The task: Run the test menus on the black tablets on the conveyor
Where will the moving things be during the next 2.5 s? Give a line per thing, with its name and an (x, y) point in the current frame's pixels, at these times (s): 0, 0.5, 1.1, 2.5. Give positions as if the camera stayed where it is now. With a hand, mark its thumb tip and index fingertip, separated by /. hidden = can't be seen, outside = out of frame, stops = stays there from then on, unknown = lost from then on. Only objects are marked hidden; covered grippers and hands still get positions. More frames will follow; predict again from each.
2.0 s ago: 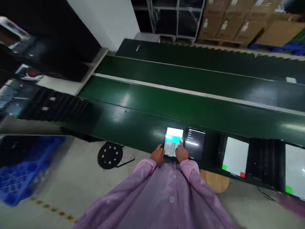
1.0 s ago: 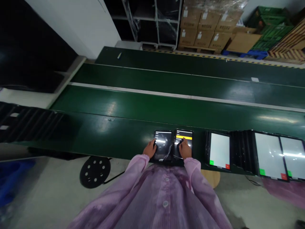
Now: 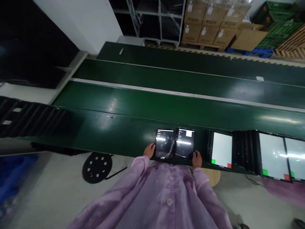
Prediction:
left hand: (154, 145)/(155, 144) (154, 148)/(155, 146) (155, 148)/(154, 146) (159, 144)/(158, 137)
right hand: (195, 152)/(195, 150) (195, 151)/(194, 150) (191, 150)/(194, 149) (180, 146)/(180, 148)

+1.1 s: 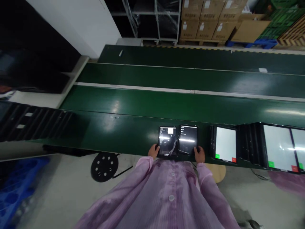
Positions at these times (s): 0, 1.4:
left hand: (159, 146)/(158, 145) (163, 142)/(161, 136)
right hand: (195, 146)/(197, 146) (184, 144)/(184, 145)

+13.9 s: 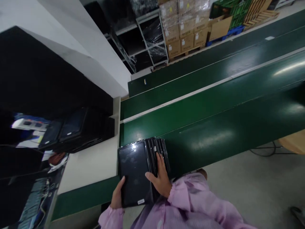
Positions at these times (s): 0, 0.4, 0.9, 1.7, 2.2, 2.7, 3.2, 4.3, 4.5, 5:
stack of black tablets: (136, 173) (179, 160) (180, 153) stops
left hand: (127, 177)/(130, 173) (166, 162)/(167, 155) (172, 155)/(168, 151) (159, 144)/(158, 138) (143, 158)/(140, 154) (148, 185)/(144, 176) (142, 162)/(141, 160) (147, 174)/(143, 172) (147, 170)/(144, 170) (144, 171)/(143, 170)
right hand: (147, 173)/(157, 154) (192, 154)/(192, 144) (189, 148)/(188, 144) (181, 138)/(184, 135) (184, 140)/(186, 135) (190, 164)/(194, 151) (186, 147)/(192, 141) (186, 157)/(195, 148) (186, 156)/(194, 148) (183, 155)/(193, 146)

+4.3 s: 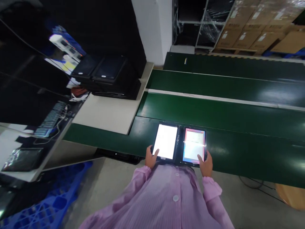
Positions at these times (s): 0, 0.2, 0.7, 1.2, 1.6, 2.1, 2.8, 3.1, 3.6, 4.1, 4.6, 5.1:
left hand: (157, 149)/(152, 145) (158, 146)/(153, 144) (156, 145)/(153, 143) (162, 146)/(153, 137) (164, 148)/(154, 138) (161, 145)/(152, 136) (161, 145)/(153, 137) (161, 145)/(154, 138) (158, 145)/(154, 139) (158, 144)/(154, 138) (157, 136)/(155, 132) (160, 129)/(157, 130)
right hand: (198, 154)/(206, 151) (199, 153)/(206, 150) (197, 152)/(207, 148) (201, 151)/(211, 148) (201, 151)/(211, 149) (203, 151)/(212, 149) (193, 149)/(207, 146) (192, 149)/(205, 146) (205, 151)/(213, 149) (184, 148)/(196, 142) (197, 148)/(208, 144) (198, 148)/(207, 143)

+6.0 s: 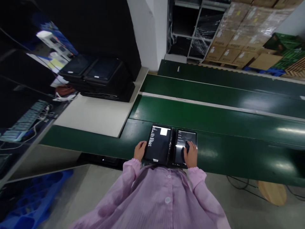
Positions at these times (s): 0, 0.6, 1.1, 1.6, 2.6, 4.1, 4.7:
black tablet: (159, 144) (159, 144) (159, 144) (159, 144) (159, 144) (158, 144) (185, 151)
left hand: (146, 141)/(147, 142) (147, 142)/(148, 143) (147, 142)/(147, 143) (147, 143)/(147, 144) (154, 137)/(153, 130) (149, 143)/(148, 140) (177, 148)/(175, 144)
right hand: (186, 147)/(187, 142) (183, 145)/(186, 139) (198, 153)/(196, 151) (198, 153)/(197, 151) (182, 142)/(184, 135) (161, 150)/(168, 142) (193, 151)/(195, 147)

